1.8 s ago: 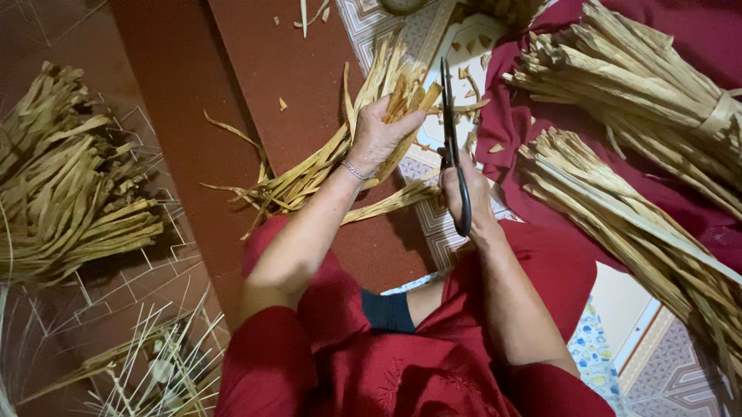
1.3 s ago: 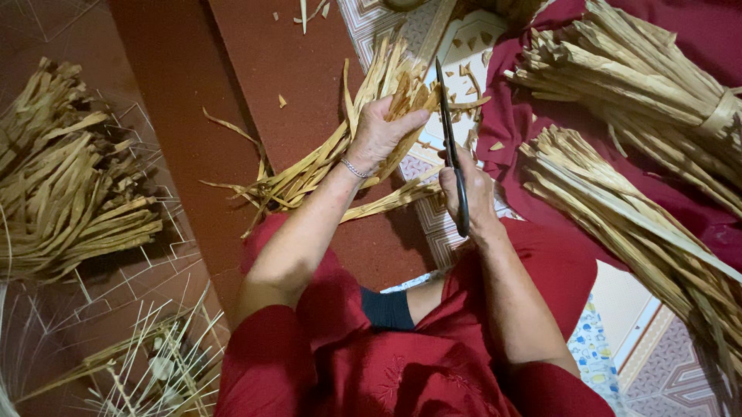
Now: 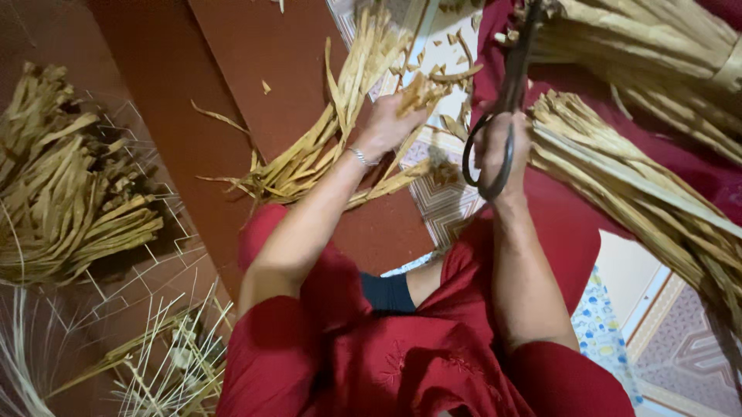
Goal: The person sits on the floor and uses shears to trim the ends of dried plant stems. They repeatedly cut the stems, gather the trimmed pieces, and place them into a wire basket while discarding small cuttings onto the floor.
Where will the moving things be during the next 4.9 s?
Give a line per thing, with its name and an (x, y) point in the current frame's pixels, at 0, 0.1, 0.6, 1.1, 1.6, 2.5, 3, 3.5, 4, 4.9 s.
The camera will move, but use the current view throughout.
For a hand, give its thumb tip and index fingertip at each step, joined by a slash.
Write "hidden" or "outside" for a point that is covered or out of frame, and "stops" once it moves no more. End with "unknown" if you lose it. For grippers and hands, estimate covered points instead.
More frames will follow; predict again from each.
large black shears: (508, 104) (482, 114) (438, 128) (483, 113) (528, 97) (499, 101) (512, 92) (518, 84) (449, 138) (452, 133)
bunch of dried plant stems: (400, 120) (388, 109) (375, 102) (388, 111) (376, 160) (385, 122) (403, 134) (408, 136) (371, 124) (376, 124)
left hand: (426, 114)/(424, 106) (416, 99)/(415, 89) (406, 86)/(407, 76) (414, 105)/(414, 84) (401, 163)/(402, 152) (406, 109)/(405, 96) (435, 131)/(436, 124) (436, 140)/(438, 124) (406, 104)/(403, 92) (405, 102)/(410, 106)
right hand: (502, 115)/(485, 119) (481, 122)/(468, 130) (435, 145)/(431, 131) (479, 118)/(469, 135) (542, 98)/(503, 94) (459, 122)/(478, 92) (466, 118)/(492, 80) (464, 119)/(495, 78) (454, 150)/(435, 142) (446, 147)/(436, 142)

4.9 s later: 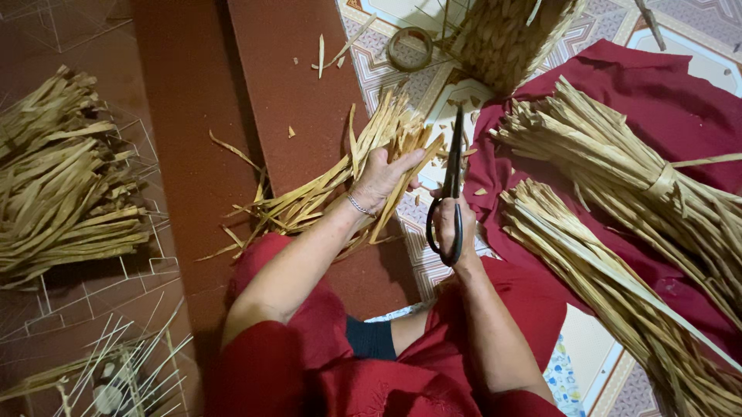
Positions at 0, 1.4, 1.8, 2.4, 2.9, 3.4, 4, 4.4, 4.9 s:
large black shears: (452, 188) (447, 186) (439, 190) (438, 192) (436, 196) (439, 202) (442, 195) stops
bunch of dried plant stems: (392, 168) (350, 151) (364, 141) (360, 168) (357, 173) (369, 164) (377, 205) (375, 205) (346, 223)
left hand: (421, 154)/(421, 159) (378, 126)/(371, 129) (395, 110)/(381, 105) (397, 153)/(346, 106) (385, 161)/(380, 153) (398, 163)/(389, 122) (403, 223)/(401, 169) (407, 222)/(390, 155) (399, 224)/(392, 187)
right hand: (448, 196)/(437, 193) (435, 194)/(454, 187) (433, 207)/(453, 184) (436, 212)/(451, 186) (435, 218)/(451, 191) (436, 226)/(444, 205) (412, 193)/(418, 173) (405, 203)/(408, 185) (484, 186)/(472, 80)

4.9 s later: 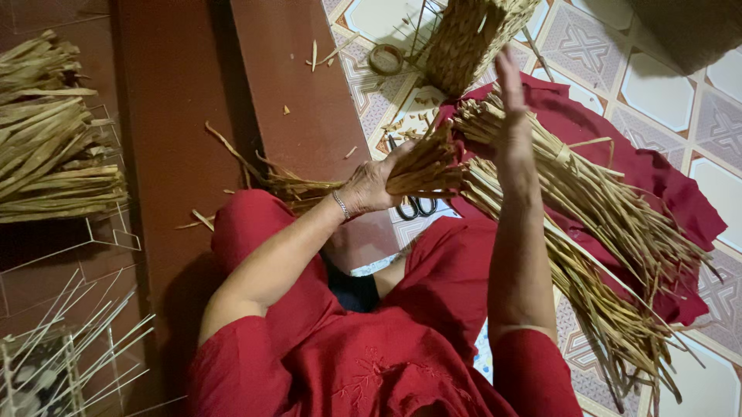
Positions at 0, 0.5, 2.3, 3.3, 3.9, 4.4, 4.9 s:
large black shears: (412, 197) (412, 197) (412, 197) (412, 197) (412, 197) (414, 199) (430, 201)
bunch of dried plant stems: (377, 181) (377, 181) (357, 89) (406, 155) (385, 134) (375, 132) (352, 130)
left hand: (420, 185)/(429, 142) (423, 188)/(419, 137) (196, 25)/(201, 17) (403, 172)/(416, 99) (398, 143)/(395, 146) (396, 132)/(389, 141) (379, 131)/(362, 94)
right hand: (527, 116)/(506, 55) (444, 106)/(428, 93) (457, 144)/(455, 122) (434, 151)/(428, 143) (494, 141)/(520, 98) (418, 220)/(433, 204) (431, 217)/(433, 201)

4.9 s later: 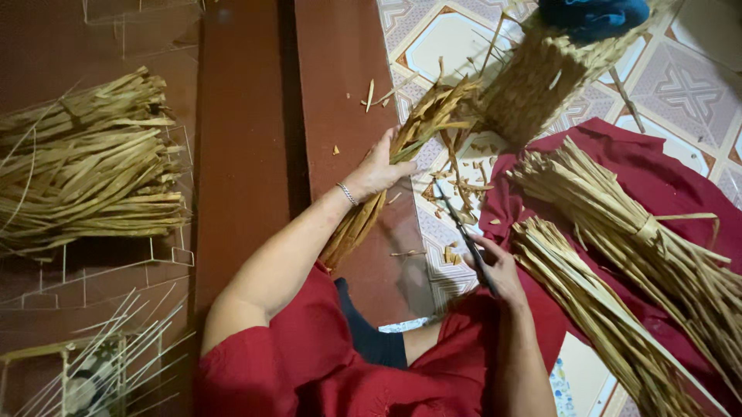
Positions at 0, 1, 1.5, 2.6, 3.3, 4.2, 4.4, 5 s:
large black shears: (466, 237) (444, 186) (450, 193) (477, 197) (503, 199) (481, 198) stops
bunch of dried plant stems: (388, 162) (397, 168) (396, 163) (409, 159) (405, 150) (408, 152) (410, 152) (420, 164)
left hand: (415, 166)/(403, 127) (398, 176)/(403, 129) (411, 172)/(405, 129) (437, 172)/(426, 129) (429, 152)/(419, 131) (428, 150)/(423, 133) (426, 148)/(424, 138) (438, 173)/(442, 151)
right hand: (464, 255)/(470, 237) (437, 221)/(461, 175) (437, 224)/(456, 188) (466, 226)/(477, 192) (511, 233)/(487, 186) (472, 224)/(463, 201) (477, 229)/(482, 190) (462, 229)/(488, 192)

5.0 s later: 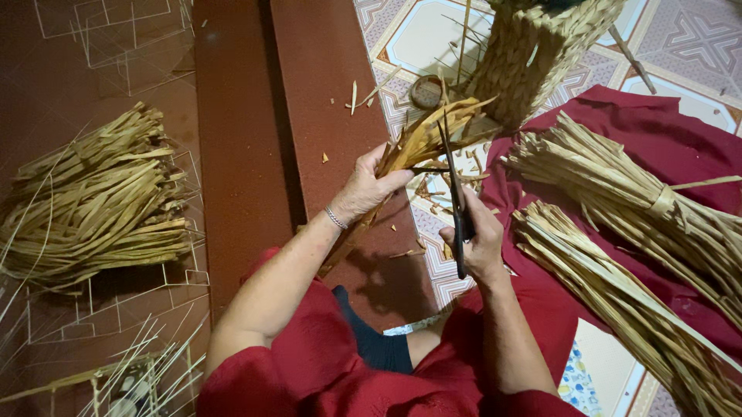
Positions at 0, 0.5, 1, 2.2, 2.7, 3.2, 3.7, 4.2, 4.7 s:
large black shears: (456, 195) (467, 200) (460, 197) (478, 200) (456, 217) (439, 226) (446, 205) (449, 208) (453, 198)
bunch of dried plant stems: (392, 168) (391, 168) (395, 175) (371, 168) (342, 151) (320, 144) (326, 142) stops
left hand: (410, 175)/(412, 151) (411, 172)/(411, 151) (414, 181)/(414, 160) (387, 161)/(385, 164) (367, 140)/(361, 122) (331, 120)/(342, 122) (331, 124)/(346, 129) (325, 123)/(338, 129) (327, 127)/(340, 135)
right hand: (439, 229)/(464, 186) (453, 234)/(470, 184) (444, 225)/(462, 189) (468, 224)/(464, 193) (489, 244)/(443, 229) (469, 239)/(430, 235) (475, 205)/(431, 205) (468, 201)/(431, 201) (487, 204)/(431, 194)

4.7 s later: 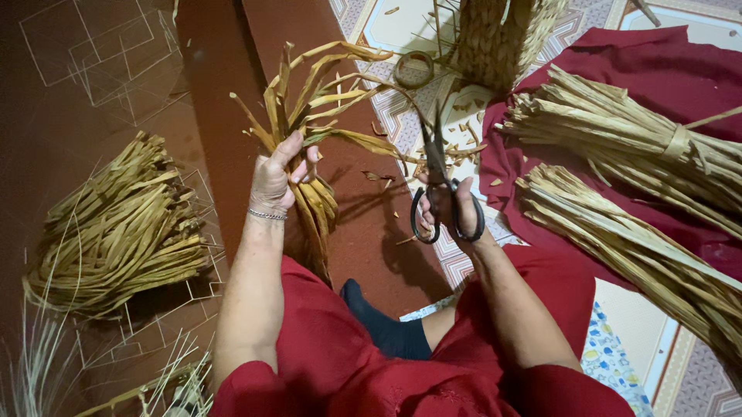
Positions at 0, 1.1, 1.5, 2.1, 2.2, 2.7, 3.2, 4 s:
large black shears: (439, 180) (399, 216) (412, 204) (405, 210) (409, 201) (431, 191) (430, 195) (425, 201)
bunch of dried plant stems: (296, 148) (286, 140) (286, 147) (280, 147) (280, 148) (256, 155) (296, 162) (307, 174)
left hand: (293, 133)/(308, 139) (282, 128)/(295, 126) (283, 133)/(299, 132) (274, 135)/(292, 132) (271, 137)/(291, 134) (247, 140)/(268, 138) (299, 158)/(309, 164) (322, 179)/(325, 173)
right hand: (473, 180)/(419, 179) (415, 222)/(383, 217) (431, 199)/(395, 206) (425, 202)/(391, 214) (428, 192)/(394, 204) (441, 182)/(417, 190) (426, 230)/(418, 187) (421, 227)/(426, 187)

